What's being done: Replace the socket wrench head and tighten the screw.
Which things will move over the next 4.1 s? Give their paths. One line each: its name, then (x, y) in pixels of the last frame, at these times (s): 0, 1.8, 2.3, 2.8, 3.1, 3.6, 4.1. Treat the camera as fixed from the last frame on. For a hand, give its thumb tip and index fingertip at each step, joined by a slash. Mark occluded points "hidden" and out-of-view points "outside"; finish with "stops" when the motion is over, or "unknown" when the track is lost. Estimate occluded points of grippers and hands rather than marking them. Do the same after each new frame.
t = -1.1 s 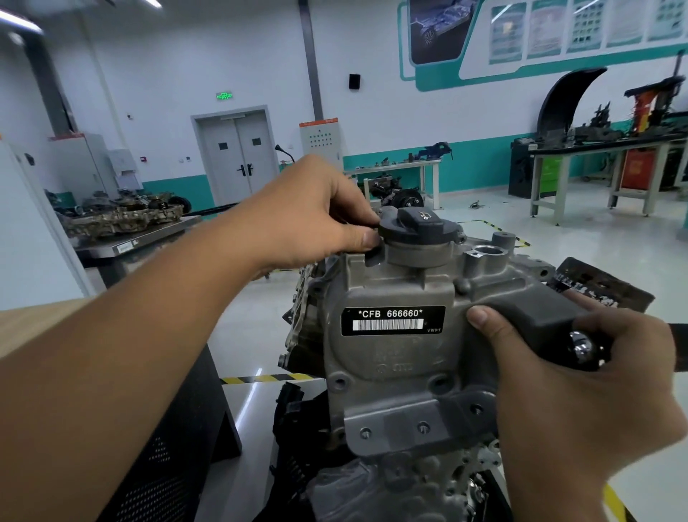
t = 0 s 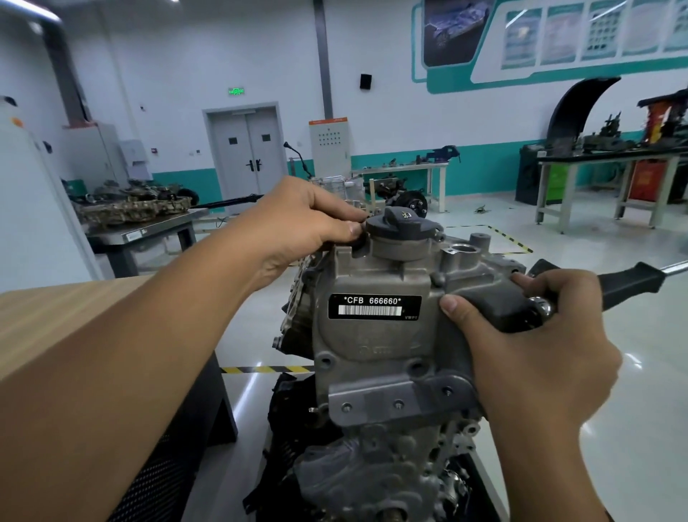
gray metal engine cover with barcode label and oil cap: (417, 321) hidden hidden (335, 307) (335, 308) (336, 300) (316, 319)
red-handled ratchet wrench with black socket driver extension: (581, 296) hidden hidden (393, 352) (385, 345) (389, 336) (343, 258)

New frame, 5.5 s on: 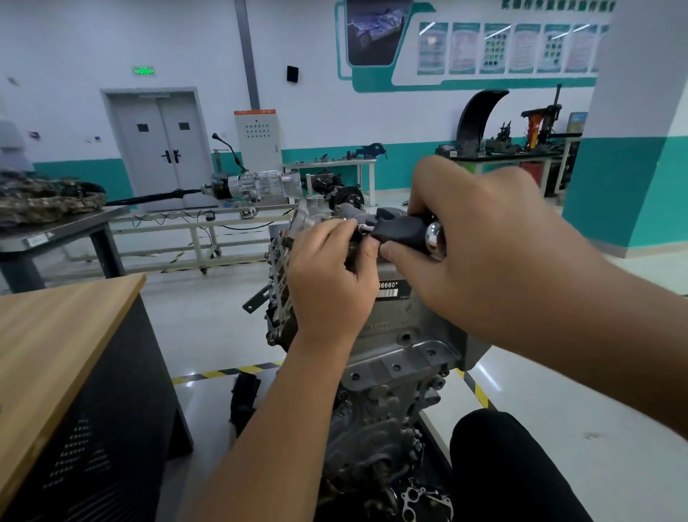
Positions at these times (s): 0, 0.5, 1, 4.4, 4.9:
red-handled ratchet wrench with black socket driver extension: (409, 234) (414, 275) (407, 297) hidden (440, 285)
left hand: (357, 237)/(351, 224) (369, 260)/(372, 239) (401, 220)/(391, 258) unknown
right hand: (389, 246)/(424, 222) (428, 294)/(424, 270) (433, 294)/(436, 287) unknown

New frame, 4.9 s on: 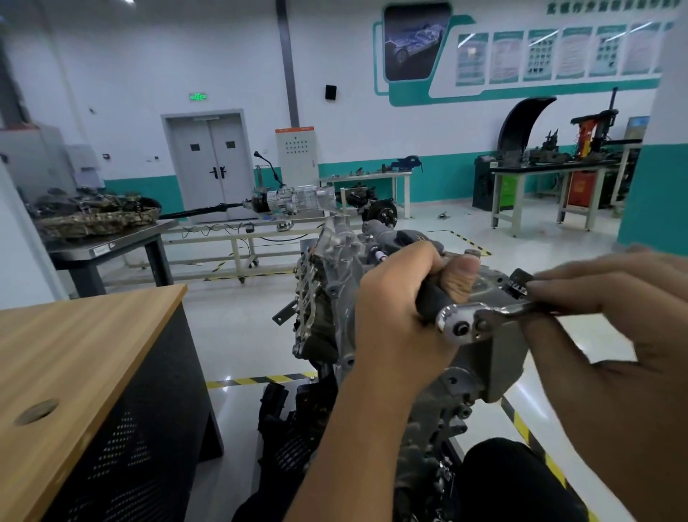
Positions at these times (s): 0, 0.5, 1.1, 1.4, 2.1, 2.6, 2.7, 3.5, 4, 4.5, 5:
red-handled ratchet wrench with black socket driver extension: (451, 315) (446, 297) (449, 298) (430, 309) (458, 289) (422, 287) (430, 284) (439, 282) (437, 293) (438, 287) (447, 288)
left hand: (465, 245)/(432, 292) (457, 249)/(429, 286) (402, 278)/(372, 248) (391, 272)/(367, 244) (394, 274)/(378, 250) (395, 275)/(375, 250) (395, 274)/(377, 246) (394, 273)/(375, 243) (393, 273)/(374, 239) (393, 270)/(381, 239) (392, 271)/(381, 240)
right hand: (511, 300)/(494, 310) (519, 299)/(506, 288) (426, 295)/(450, 307) (418, 329)/(440, 317) (417, 292)/(449, 290) (412, 306)/(445, 302) (400, 290)/(461, 304) (409, 290)/(474, 307) (399, 299)/(443, 292) (425, 304)/(462, 309) (412, 291)/(425, 278)

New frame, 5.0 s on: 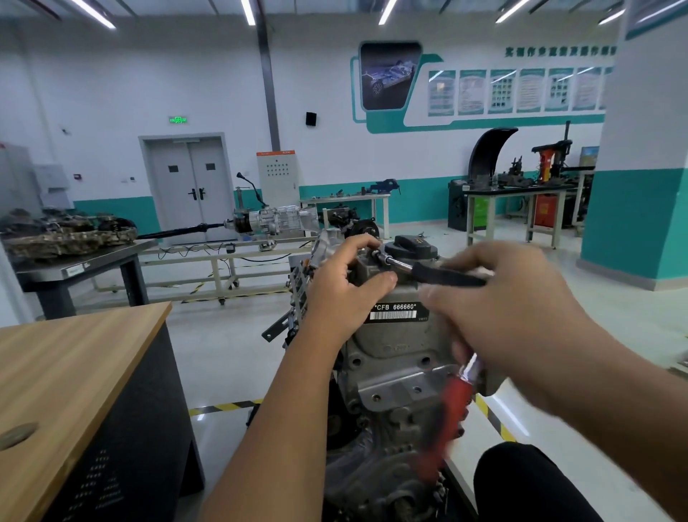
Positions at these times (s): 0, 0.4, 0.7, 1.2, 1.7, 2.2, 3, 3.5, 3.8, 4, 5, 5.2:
red-handled ratchet wrench with black socket driver extension: (454, 280) (463, 271) (422, 274) (425, 270) (416, 295) (431, 293) (472, 309) (458, 308) (456, 300) (448, 294) (462, 319) (445, 305)
left hand: (394, 273)/(382, 245) (394, 274)/(387, 248) (393, 273)/(386, 247) (393, 272)/(383, 245) (426, 273)/(443, 274) (425, 271)/(398, 250) (483, 255)/(457, 295) (456, 252)/(430, 293) (451, 250)/(432, 281) (444, 248)/(426, 274) (456, 257)/(444, 287) (448, 238)/(433, 269)
right hand: (422, 284)/(433, 272) (431, 268)/(454, 260) (452, 302)/(442, 283) (426, 284)/(435, 261) (425, 314)/(428, 295) (494, 248)/(483, 248) (533, 297)/(512, 279) (537, 259)/(516, 255) (512, 306)/(490, 299) (499, 296)/(492, 279) unknown

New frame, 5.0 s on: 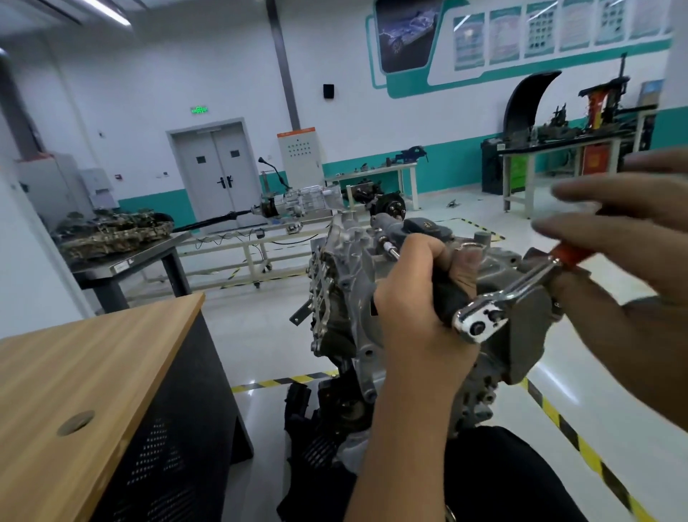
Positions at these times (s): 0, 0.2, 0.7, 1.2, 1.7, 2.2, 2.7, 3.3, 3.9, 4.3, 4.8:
red-handled ratchet wrench with black socket driver extension: (471, 314) (450, 300) (437, 302) (437, 291) (434, 299) (425, 288) (451, 295) (461, 277) (436, 290) (459, 288) (444, 294)
left hand: (463, 245)/(449, 280) (453, 225)/(436, 261) (454, 233)/(427, 274) (434, 212)/(434, 253) (431, 284)/(410, 261) (405, 277)/(409, 243) (430, 279)/(435, 245) (379, 231)/(390, 223) (376, 241)/(386, 224) (381, 243)/(388, 232) (379, 243)/(390, 231)

